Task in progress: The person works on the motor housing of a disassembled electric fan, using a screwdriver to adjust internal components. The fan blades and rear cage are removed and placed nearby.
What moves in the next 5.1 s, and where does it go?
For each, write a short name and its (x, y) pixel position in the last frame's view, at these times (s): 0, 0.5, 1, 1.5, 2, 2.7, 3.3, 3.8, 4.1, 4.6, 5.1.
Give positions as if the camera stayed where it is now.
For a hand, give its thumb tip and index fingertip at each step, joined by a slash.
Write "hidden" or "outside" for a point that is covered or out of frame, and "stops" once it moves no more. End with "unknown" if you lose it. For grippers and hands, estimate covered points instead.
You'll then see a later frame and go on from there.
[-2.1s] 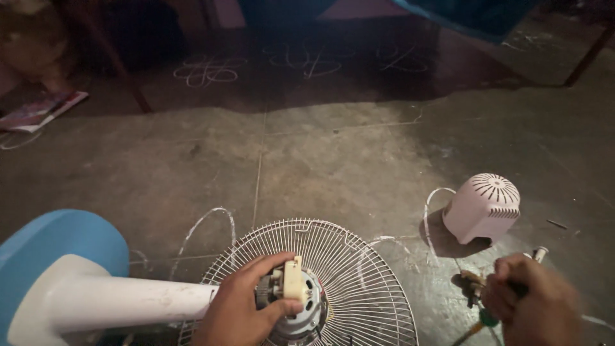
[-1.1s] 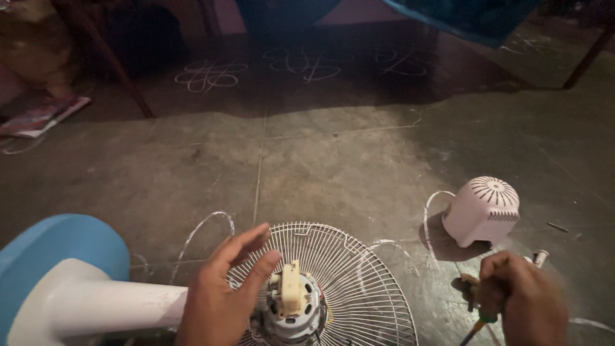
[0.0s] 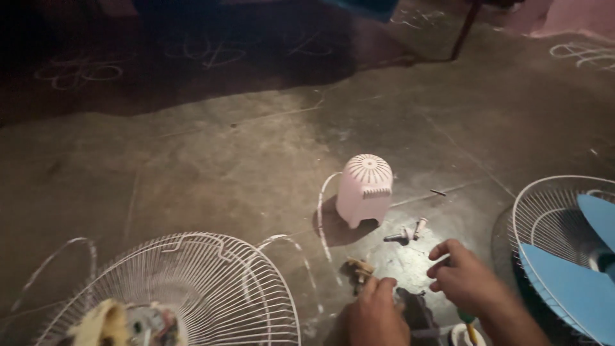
green and yellow handled screwdriver: (468, 321) (475, 326) (476, 333) (439, 322) hidden hidden hidden hidden (198, 327) (182, 316) (167, 297)
small metal screw: hidden hidden hidden (328, 277) outside outside hidden hidden hidden hidden hidden
left hand: (401, 310)/(394, 285) (436, 299)/(422, 283) (419, 285)/(416, 281) (326, 285)/(325, 272) outside outside (94, 327)/(89, 298) (89, 327)/(91, 292) (80, 329)/(85, 295) (72, 329)/(82, 293) (67, 327)/(73, 293)
right hand: (437, 270)/(432, 257) (453, 275)/(443, 262) (440, 272)/(434, 269) (378, 255)/(376, 260) outside/(223, 335) outside outside/(119, 336) (130, 345)/(101, 334) outside/(102, 338) outside outside

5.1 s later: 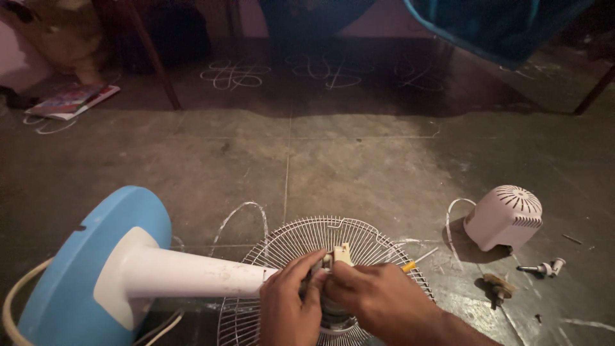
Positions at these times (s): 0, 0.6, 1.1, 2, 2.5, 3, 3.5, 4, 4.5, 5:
green and yellow handled screwdriver: (407, 267) (391, 263) (373, 258) (350, 264) (336, 251) (328, 259) (341, 255) (339, 247) (348, 239) (351, 250)
left hand: (322, 271)/(322, 247) (323, 273)/(320, 253) (327, 271)/(323, 251) (325, 273)/(323, 251) (324, 272)/(321, 253) (341, 283)/(328, 261) (343, 282)/(335, 258) (338, 280)/(339, 262) (353, 277)/(339, 250) (342, 276)/(349, 251)
right hand: (349, 303)/(331, 286) (340, 293)/(327, 282) (397, 187)/(409, 222) (355, 192)/(361, 228) (326, 221)/(312, 212) (291, 231)/(324, 239) (333, 245)/(329, 232) (308, 277)/(315, 237) (313, 242)/(357, 242) (345, 262)/(346, 258)

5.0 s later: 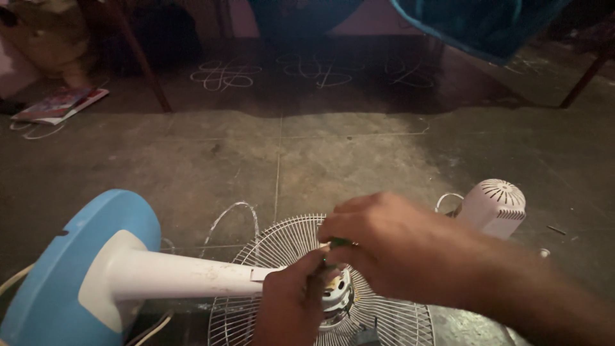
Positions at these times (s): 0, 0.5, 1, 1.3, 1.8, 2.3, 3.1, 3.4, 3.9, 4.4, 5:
green and yellow handled screwdriver: (333, 248) hidden hidden hidden (328, 264) (326, 270) (324, 280) hidden hidden hidden (340, 267)
left hand: (328, 274)/(335, 250) (315, 280)/(321, 259) (309, 289)/(306, 272) (301, 289)/(307, 258) (308, 282)/(307, 259) (309, 281)/(306, 259) (308, 278)/(307, 259) (306, 281)/(307, 259) (311, 281)/(306, 263) (305, 281)/(307, 256) (313, 276)/(312, 254)
right hand: (326, 260)/(329, 257) (303, 284)/(299, 264) (328, 287)/(330, 273) (332, 286)/(346, 268) (346, 264)/(324, 252) (336, 281)/(340, 263) (351, 296)/(332, 264) (330, 286)/(345, 268) (337, 293)/(325, 277) (334, 270)/(351, 264) (348, 265)/(334, 256)

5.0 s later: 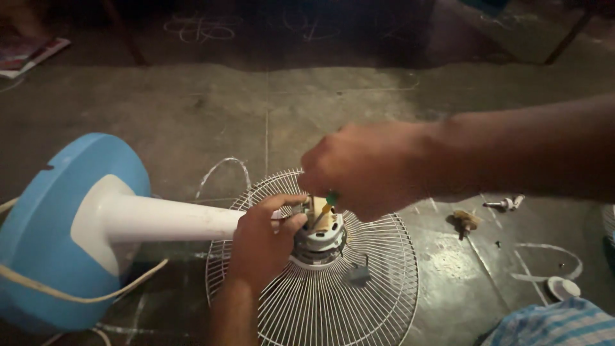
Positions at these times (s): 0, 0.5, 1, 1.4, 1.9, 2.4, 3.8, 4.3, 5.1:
green and yellow handled screwdriver: (330, 203) (316, 209) (311, 219) (317, 216) (325, 213) hidden hidden hidden hidden
left hand: (301, 217)/(300, 198) (299, 215)/(296, 198) (298, 221)/(294, 203) (293, 225)/(294, 203) (299, 229)/(299, 205) (291, 229)/(294, 202) (294, 230)/(289, 210) (299, 220)/(298, 202) (291, 225)/(288, 207)
right hand: (337, 200)/(323, 193) (330, 209)/(326, 200) (326, 206)/(323, 196) (332, 215)/(333, 207) (339, 211)/(324, 201) (314, 221)/(313, 215) (302, 230)/(308, 206) (319, 207)/(340, 189) (295, 226)/(314, 206)

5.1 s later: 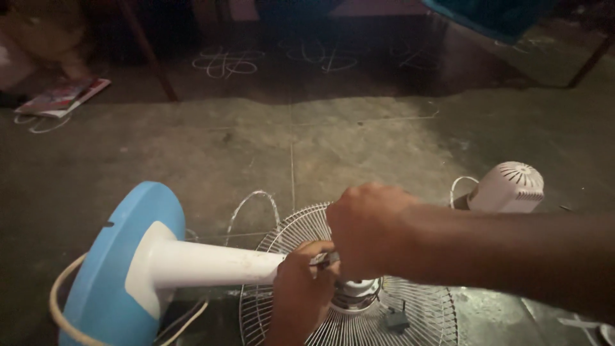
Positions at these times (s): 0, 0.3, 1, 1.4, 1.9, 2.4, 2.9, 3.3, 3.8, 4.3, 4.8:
green and yellow handled screwdriver: hidden hidden (425, 235) (418, 240) (410, 241) (409, 241) (400, 250) (399, 243) (394, 245) (388, 246) (388, 248)
left hand: (335, 266)/(330, 247) (336, 274)/(334, 249) (354, 277)/(344, 244) (356, 276)/(341, 245) (356, 272)/(344, 246) (358, 274)/(344, 248) (359, 277)/(345, 247) (373, 275)/(345, 233) (377, 263)/(353, 236) (378, 258)/(353, 228) (367, 266)/(345, 233)
right hand: (347, 273)/(363, 251) (353, 275)/(361, 251) (432, 251)/(432, 239) (428, 248)/(430, 241) (423, 245)/(432, 245) (420, 247)/(431, 242) (411, 252)/(437, 243) (401, 228)/(405, 222) (397, 237)/(394, 236) (406, 235)/(403, 212) (412, 247)/(414, 245)

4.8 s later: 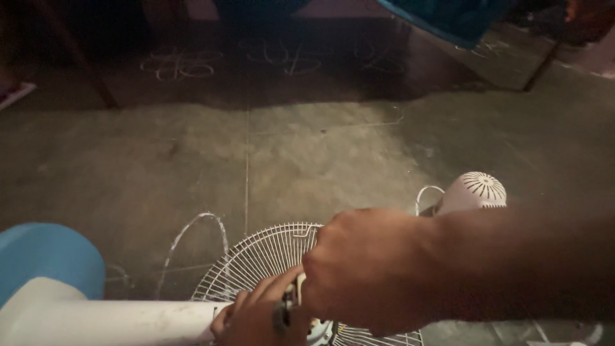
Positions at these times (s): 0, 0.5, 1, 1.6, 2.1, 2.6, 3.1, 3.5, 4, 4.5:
green and yellow handled screwdriver: (331, 289) (330, 293) (329, 296) (333, 285) (322, 290) (323, 292) (324, 294) (370, 275) (455, 287) (450, 294)
left hand: (316, 299)/(294, 259) (320, 302)/(296, 266) (321, 293)/(298, 256) (323, 298)/(296, 257) (318, 292)/(296, 258) (312, 294)/(294, 255) (317, 289)/(301, 260) (301, 298)/(289, 261) (303, 313)/(287, 275) (287, 299)/(276, 280)
right hand: (356, 290)/(358, 286) (342, 286)/(355, 256) (366, 301)/(383, 290) (365, 280)/(362, 266) (354, 289)/(364, 277) (363, 296)/(362, 275) (346, 300)/(362, 290) (368, 288)/(393, 284) (453, 290)/(462, 305) (457, 310)/(457, 299)

